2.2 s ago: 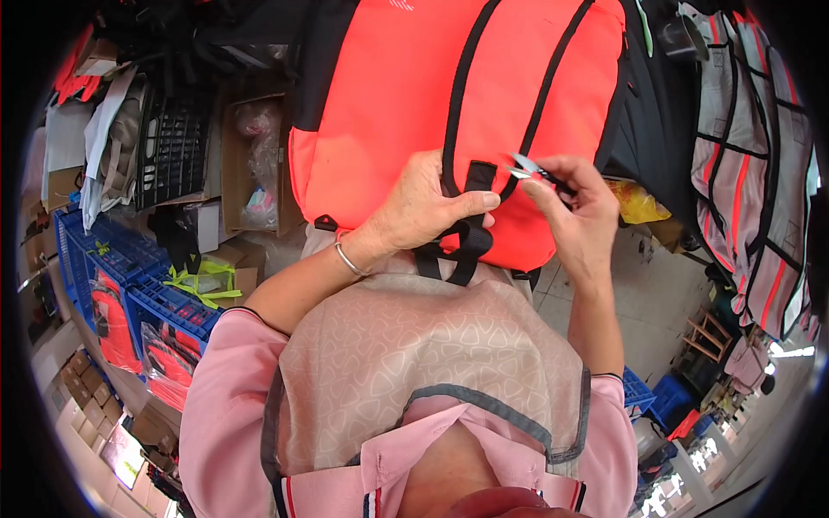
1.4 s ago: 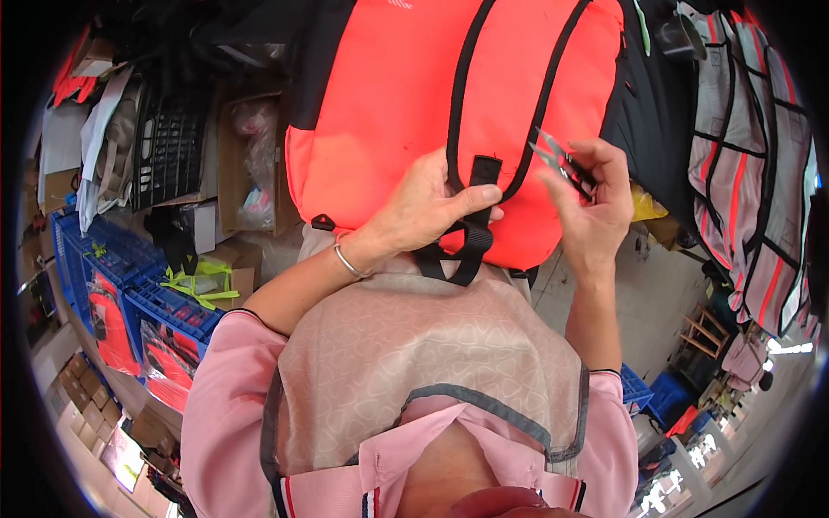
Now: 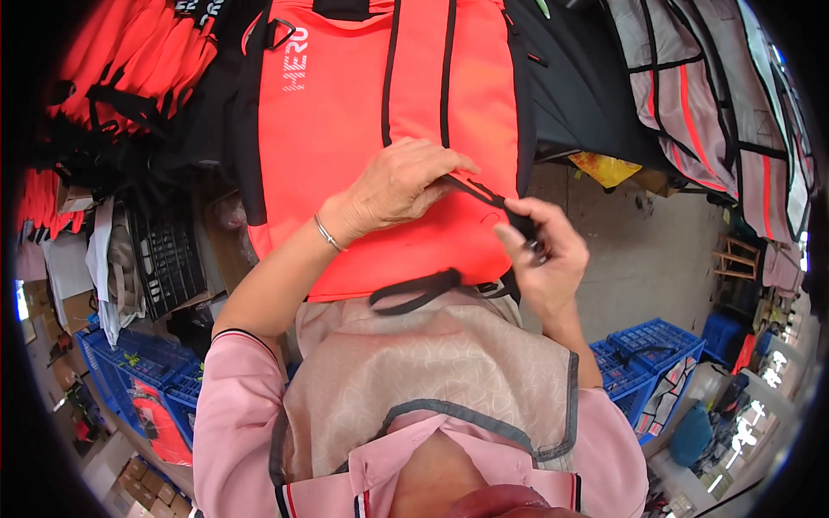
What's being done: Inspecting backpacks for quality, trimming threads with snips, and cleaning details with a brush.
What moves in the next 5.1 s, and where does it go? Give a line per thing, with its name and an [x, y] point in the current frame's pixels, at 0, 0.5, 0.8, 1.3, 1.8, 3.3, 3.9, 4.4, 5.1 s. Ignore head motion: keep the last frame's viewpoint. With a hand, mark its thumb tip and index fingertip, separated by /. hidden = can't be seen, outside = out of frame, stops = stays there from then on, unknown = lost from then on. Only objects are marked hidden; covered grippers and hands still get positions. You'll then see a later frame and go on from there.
neon red backpack with black trim: [386, 136] [387, 129] [383, 121] [370, 118] [391, 118] [390, 112] [389, 107] [382, 137] [375, 151]
black thread snips with orange cord: [534, 246] [504, 108] [549, 218] outside outside [474, 119] [473, 111] [495, 102] [474, 205]
left hand: [450, 189]/[470, 173] [467, 185]/[473, 156] [432, 166]/[440, 132] [381, 44]/[380, 13] [371, 30]/[362, 35] [420, 128]/[420, 106] [419, 129]/[422, 109] [382, 227]/[369, 210] [412, 241]/[414, 215]
right hand: [496, 224]/[511, 195] [464, 122]/[473, 138] [543, 228]/[540, 219] outside outside [465, 117]/[473, 113] [456, 118]/[465, 115] [470, 99]/[481, 88] [442, 238]/[444, 212]

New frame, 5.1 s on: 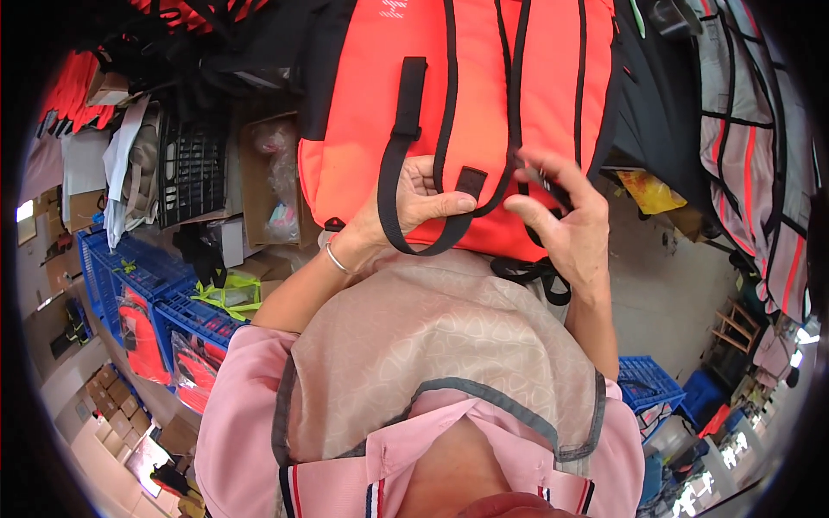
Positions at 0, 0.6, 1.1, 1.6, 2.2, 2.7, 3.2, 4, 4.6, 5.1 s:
black thread snips with orange cord: [547, 185] [519, 177] [515, 179] [518, 179] [522, 179] [520, 176] [536, 182] [535, 176] [528, 162] [493, 210]
left hand: [472, 203]/[478, 178] [480, 197]/[482, 183] [480, 197]/[481, 181] [486, 191]/[491, 178] [486, 197]/[491, 177] [483, 194]/[490, 176] [481, 187]/[488, 172] [482, 187]/[489, 177] [476, 179]/[488, 176] [460, 160]/[482, 181]
right hand: [507, 208]/[514, 183] [515, 192]/[530, 165] [512, 195]/[527, 168] [516, 175]/[521, 165] [512, 191]/[534, 180] [506, 183]/[521, 173] [521, 189]/[540, 181] [514, 189]/[535, 176] [504, 161]/[520, 142] [517, 205]/[507, 182]

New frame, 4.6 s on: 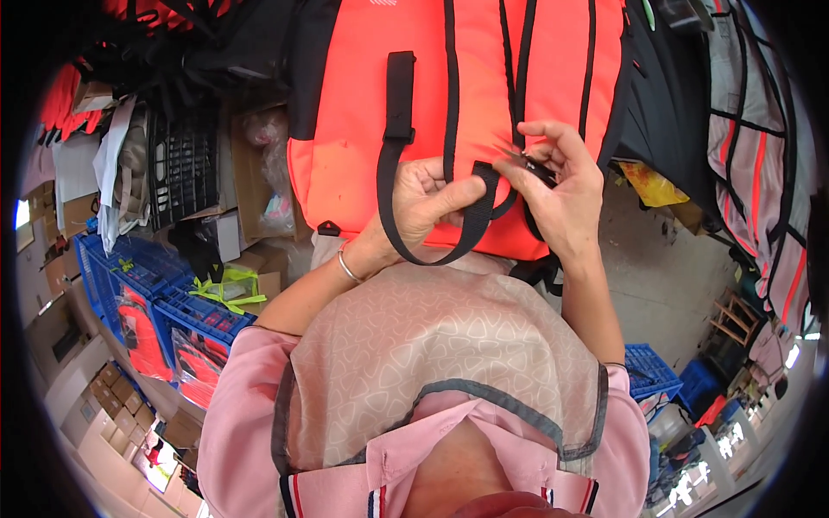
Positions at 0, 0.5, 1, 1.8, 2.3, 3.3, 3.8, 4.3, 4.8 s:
black thread snips with orange cord: [528, 163] [490, 213] [506, 199] [548, 211] [557, 183] [600, 228] [551, 206] [526, 203] [583, 188]
left hand: [473, 181]/[486, 177] [456, 161]/[480, 181] [481, 193]/[492, 173] [485, 182]/[497, 165] [476, 180]/[490, 166] [477, 173]/[482, 163] [484, 193]/[498, 184] [486, 184]/[499, 171] [485, 167]/[488, 156]
right hand: [503, 163]/[521, 141] [516, 207]/[506, 185] [514, 192]/[512, 172] [534, 190]/[550, 187] [537, 174]/[541, 189] [565, 228]/[570, 243] [533, 201]/[535, 175] [527, 196]/[526, 182] [559, 185]/[557, 189]

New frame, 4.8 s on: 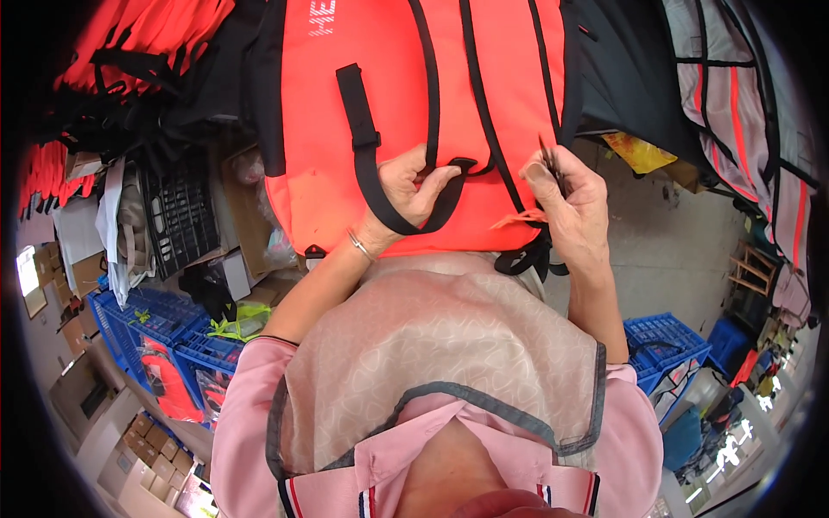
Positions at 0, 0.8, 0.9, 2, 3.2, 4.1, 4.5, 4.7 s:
neon red backpack with black trim: [417, 101] [419, 94] [421, 93] [422, 84] stops
black thread snips with orange cord: [553, 168] [499, 73] [504, 63] hidden [647, 51] stops
left hand: [453, 168]/[454, 156] [388, 135]/[397, 96] [393, 128]/[410, 101] outside unknown
right hand: [523, 170]/[524, 175] [457, 94]/[476, 103] [459, 84]/[479, 94] [634, 30]/[643, 22] outside outside outside outside

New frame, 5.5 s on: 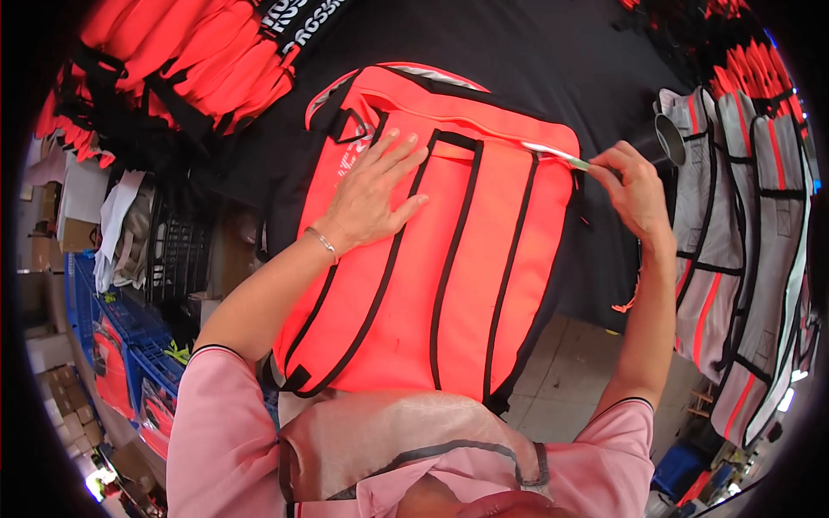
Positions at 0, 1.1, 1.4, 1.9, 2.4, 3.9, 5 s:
neon red backpack with black trim: [425, 236] [425, 236] [425, 236] [425, 236] [425, 236] [360, 193] [429, 237]
green and white toothbrush: [570, 159] [474, 126] [492, 125] [645, 201] stops
left hand: [421, 196]/[426, 147] [425, 202]/[424, 161] [424, 202]/[427, 161] [412, 189]/[418, 156] [344, 156]/[339, 123] unknown
right hand: [593, 166]/[597, 167] [509, 132]/[521, 132] [525, 132]/[537, 128] [650, 233]/[652, 224] [639, 213]/[650, 208] unknown

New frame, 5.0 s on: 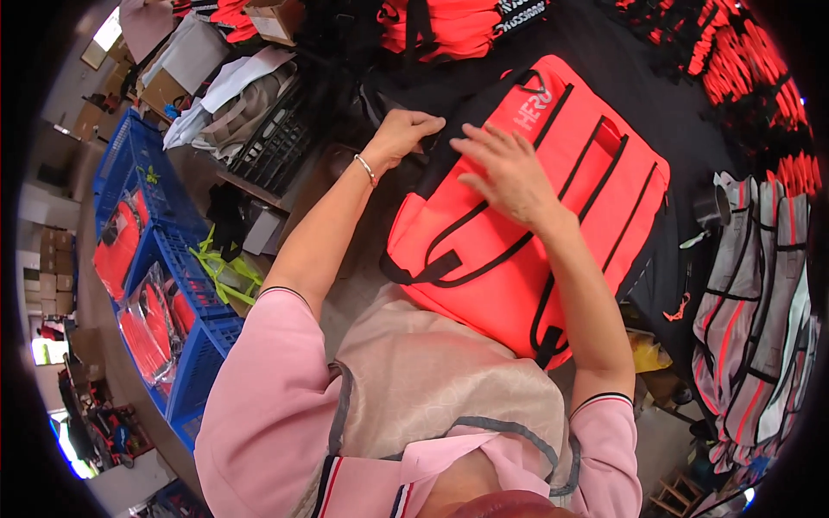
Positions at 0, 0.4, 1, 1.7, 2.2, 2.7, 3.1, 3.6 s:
neon red backpack with black trim: [538, 214] [527, 207] [534, 203] [552, 164] [619, 121] [695, 10] hidden outside
left hand: [441, 124]/[438, 126] [427, 134]/[434, 139] [441, 228]/[436, 193] [440, 149]/[427, 112] [557, 22]/outside unknown
right hand: [473, 174]/[467, 146] [461, 216]/[449, 181] [641, 254]/[651, 255] [641, 207]/[641, 206] [716, 160]/[713, 153] [758, 79]/[755, 69] unknown

